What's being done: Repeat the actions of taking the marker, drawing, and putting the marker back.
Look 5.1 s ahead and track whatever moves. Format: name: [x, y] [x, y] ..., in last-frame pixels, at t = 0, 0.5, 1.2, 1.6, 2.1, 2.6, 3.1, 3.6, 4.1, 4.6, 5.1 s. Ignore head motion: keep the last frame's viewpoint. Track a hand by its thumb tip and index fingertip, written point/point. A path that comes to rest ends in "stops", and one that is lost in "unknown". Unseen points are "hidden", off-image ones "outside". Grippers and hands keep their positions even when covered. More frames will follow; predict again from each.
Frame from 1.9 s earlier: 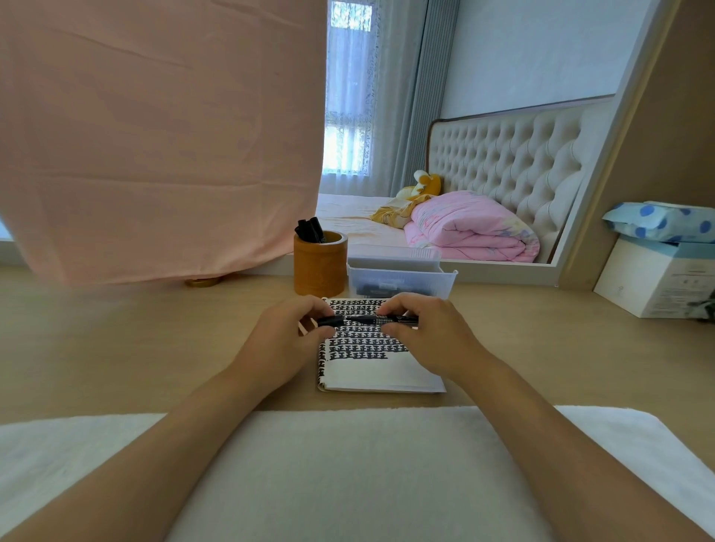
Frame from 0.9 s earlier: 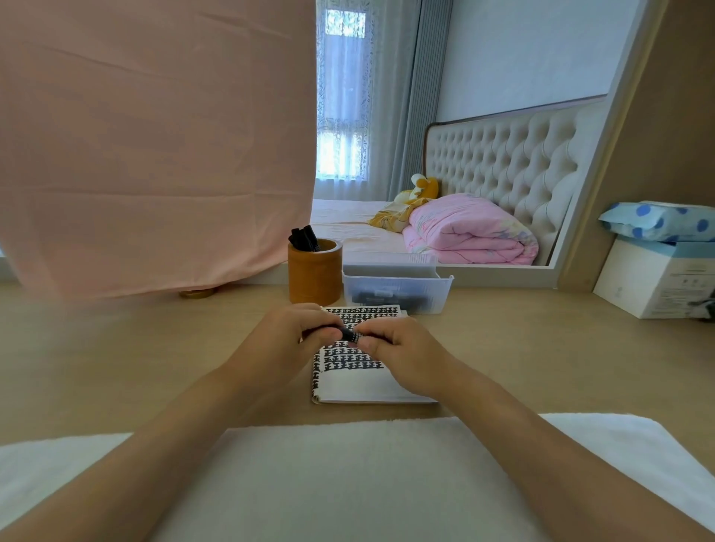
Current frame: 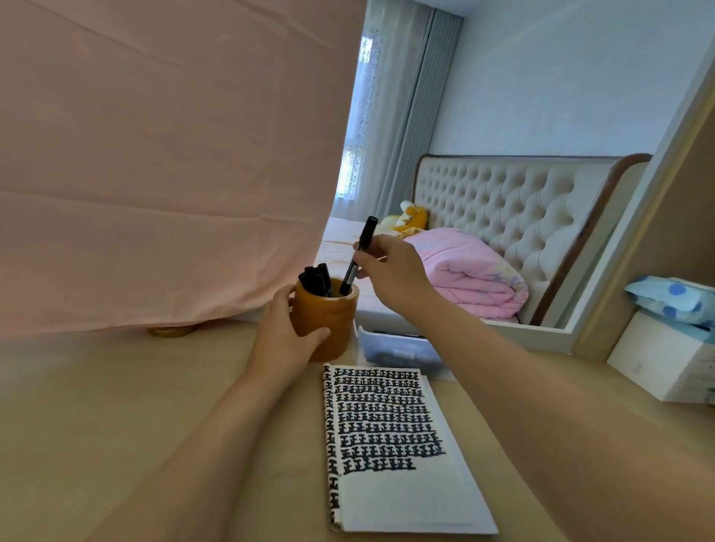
black marker: [356, 258] [332, 284] hidden hidden hidden hidden hidden hidden hidden hidden hidden
black marker: hidden hidden hidden [393, 303] [425, 362] [441, 396] [436, 394] [416, 417] [403, 412] [423, 395] [436, 372]
black marker cap: [369, 229] [331, 276] hidden hidden hidden hidden hidden hidden hidden hidden hidden
black marker cap: hidden hidden hidden hidden hidden [496, 372] [429, 388] [405, 420] [399, 416] [349, 390] [297, 404]
left hand: [329, 329]/[299, 285] [323, 330]/[305, 277] [324, 333]/[299, 284] [317, 308]/[307, 288] [408, 350]/[409, 345] [418, 420]/[417, 411] [399, 401]/[400, 369] [395, 422]/[400, 404] [391, 413]/[391, 399] [350, 387]/[357, 371] [309, 398]/[305, 374]
right hand: [358, 251]/[355, 246] [340, 289]/[332, 290] [375, 339]/[373, 347] [392, 300]/[383, 300] [436, 380]/[422, 357] [454, 378]/[444, 376] [429, 396]/[415, 383] [408, 419]/[397, 416] [408, 410]/[396, 410] [420, 398]/[407, 379] [439, 380]/[417, 368]

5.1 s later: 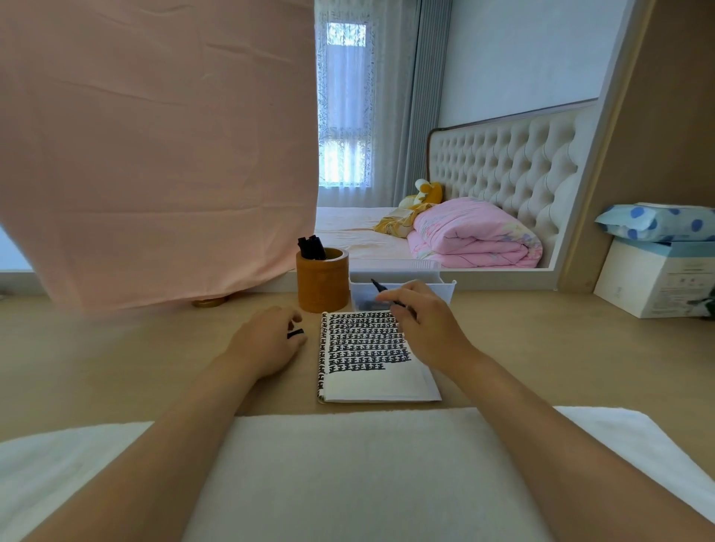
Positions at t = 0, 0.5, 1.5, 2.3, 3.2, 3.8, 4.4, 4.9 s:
black marker: [391, 297] [423, 313] [424, 346] [428, 346] [423, 333] [412, 332] [390, 330] [383, 335]
black marker cap: [295, 333] [287, 334] [287, 334] [287, 334] [287, 334] [298, 329] [336, 328] [357, 335]
left hand: [306, 331]/[303, 317] [366, 368]/[375, 356] [376, 391]/[383, 374] [376, 390]/[383, 374] [374, 379]/[383, 365] [300, 328]/[297, 324] [347, 334]/[351, 321] [358, 333]/[363, 331]
right hand: [394, 302]/[376, 296] [398, 317]/[391, 316] [387, 356]/[399, 360] [391, 357]/[404, 360] [392, 338]/[387, 329] [414, 316]/[390, 309] [389, 335]/[384, 320] [380, 337]/[373, 322]

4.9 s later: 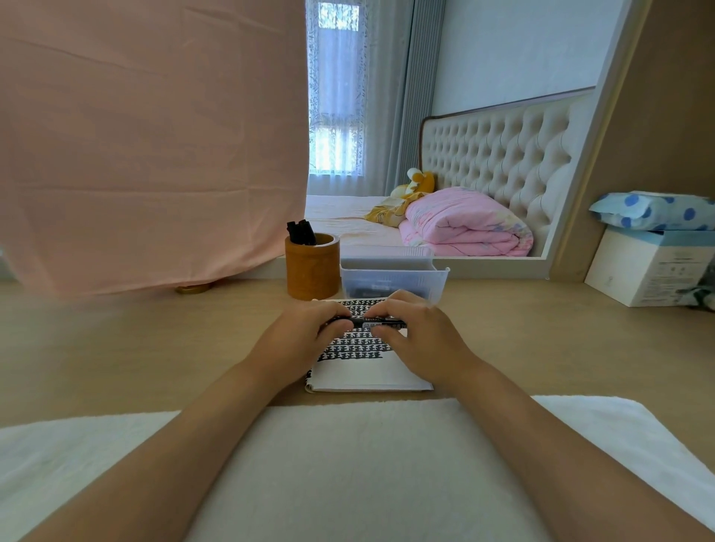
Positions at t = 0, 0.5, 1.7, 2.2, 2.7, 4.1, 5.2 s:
black marker: [375, 322] [368, 320] [343, 206] [316, 234] hidden hidden hidden
black marker: hidden hidden hidden hidden hidden [373, 251] [375, 312]
black marker cap: [349, 322] [352, 318] [349, 178] [311, 225] hidden hidden hidden
left hand: [349, 320]/[355, 318] [349, 320]/[362, 318] [303, 229]/[284, 205] [306, 235]/[303, 207] [324, 245]/[311, 208] [353, 244]/[355, 240] [366, 316]/[372, 299]
right hand: [372, 324]/[365, 309] [374, 317]/[362, 306] [343, 200]/[341, 197] [321, 236]/[317, 243] [377, 263]/[370, 269] [380, 265]/[375, 249] [370, 316]/[374, 332]

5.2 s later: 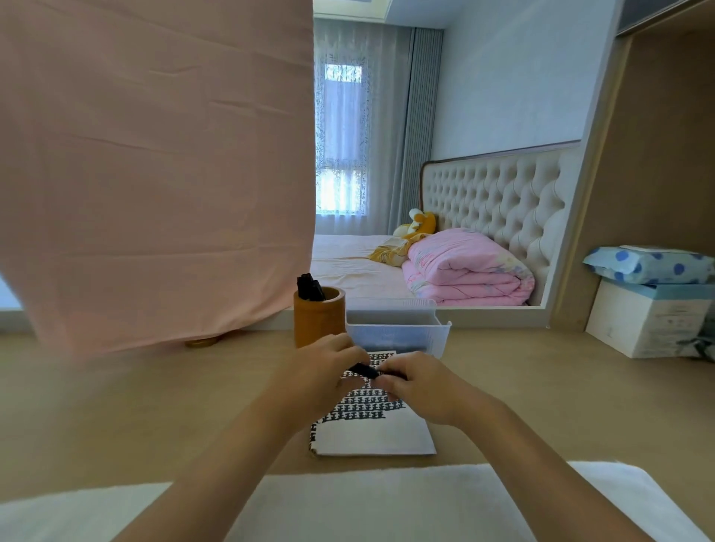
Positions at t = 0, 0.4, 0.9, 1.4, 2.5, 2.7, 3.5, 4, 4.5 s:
black marker: [378, 373] [372, 385] [363, 384] [376, 381] [425, 374] [425, 386] [423, 394] stops
black marker cap: [362, 369] [362, 384] [353, 382] [317, 363] [300, 388] stops
left hand: [368, 378]/[375, 360] [361, 387]/[367, 384] [353, 379]/[353, 383] [320, 360]/[324, 361] [372, 416]/[375, 413] [377, 439]/[385, 423] stops
right hand: [372, 376]/[377, 393] [372, 387]/[366, 385] [363, 382]/[354, 393] [376, 381]/[369, 391] [403, 369]/[396, 370] [397, 394]/[397, 389] [388, 401]/[400, 406] stops

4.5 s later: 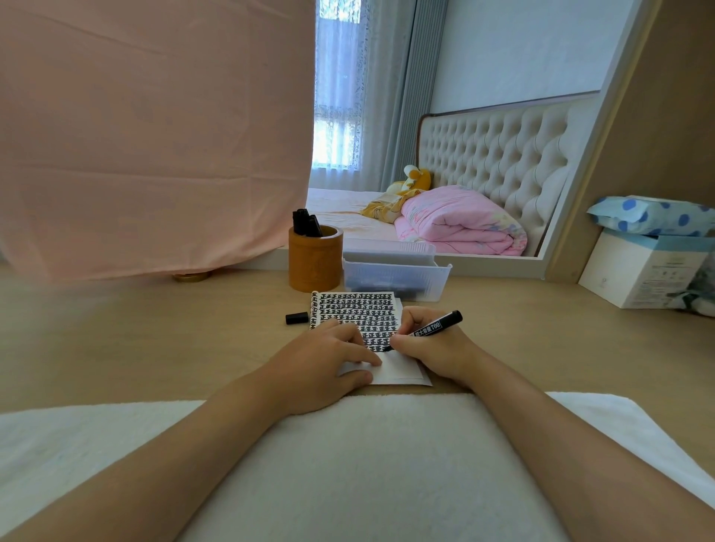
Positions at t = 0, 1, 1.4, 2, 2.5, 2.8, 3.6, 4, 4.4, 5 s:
black marker: [427, 330] [411, 304] [402, 310] [384, 313] [380, 320] [368, 309] [373, 258] [351, 198] [326, 216] hidden
black marker cap: [297, 318] [297, 312] [297, 310] [329, 309] [355, 318] [354, 309] [359, 245] [356, 169] [324, 205] hidden
left hand: [377, 371]/[388, 352] [315, 297]/[324, 291] [307, 310]/[310, 306] [338, 315]/[345, 302] [352, 312]/[356, 325] [350, 306]/[360, 315] [332, 238]/[337, 231] [303, 212]/[287, 190] [316, 228]/[309, 198] [332, 231]/[324, 199]
right hand: [388, 340]/[401, 341] [398, 302]/[376, 284] [399, 297]/[382, 294] [383, 320]/[376, 304] [377, 325]/[368, 301] [375, 310]/[364, 298] [379, 265]/[370, 264] [349, 195]/[345, 191] [326, 227]/[326, 231] [367, 236]/[360, 240]

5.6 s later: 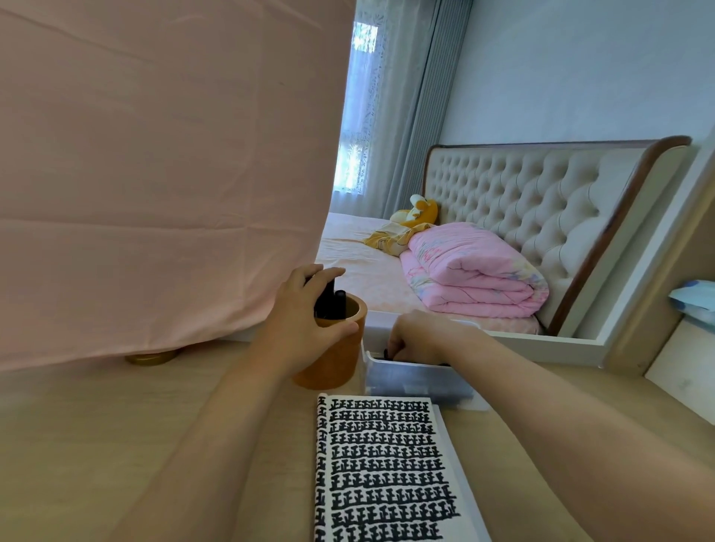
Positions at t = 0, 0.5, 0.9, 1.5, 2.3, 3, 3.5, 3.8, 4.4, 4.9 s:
black marker: [416, 336] [413, 315] [434, 368] [474, 440] [409, 516] [417, 521] [443, 479] [467, 473] [523, 499] [527, 520]
black marker cap: [454, 365] [466, 372] [479, 379] [470, 419] [396, 524] [391, 528] [290, 471] [291, 470] [298, 530] [298, 530]
left hand: [357, 322]/[345, 265] [393, 307]/[398, 278] [386, 351]/[395, 348] [430, 486]/[432, 470] [394, 504]/[401, 473] [380, 491]/[376, 521] [286, 461]/[295, 439] [290, 461]/[293, 437] outside outside
right hand: [394, 358]/[391, 357] [408, 314]/[397, 309] [448, 381]/[443, 362] [453, 420]/[432, 405] [406, 506]/[389, 490] [400, 506]/[385, 487] [446, 468]/[420, 441] [461, 465]/[450, 466] [473, 483]/[459, 471] [459, 512]/[487, 525]

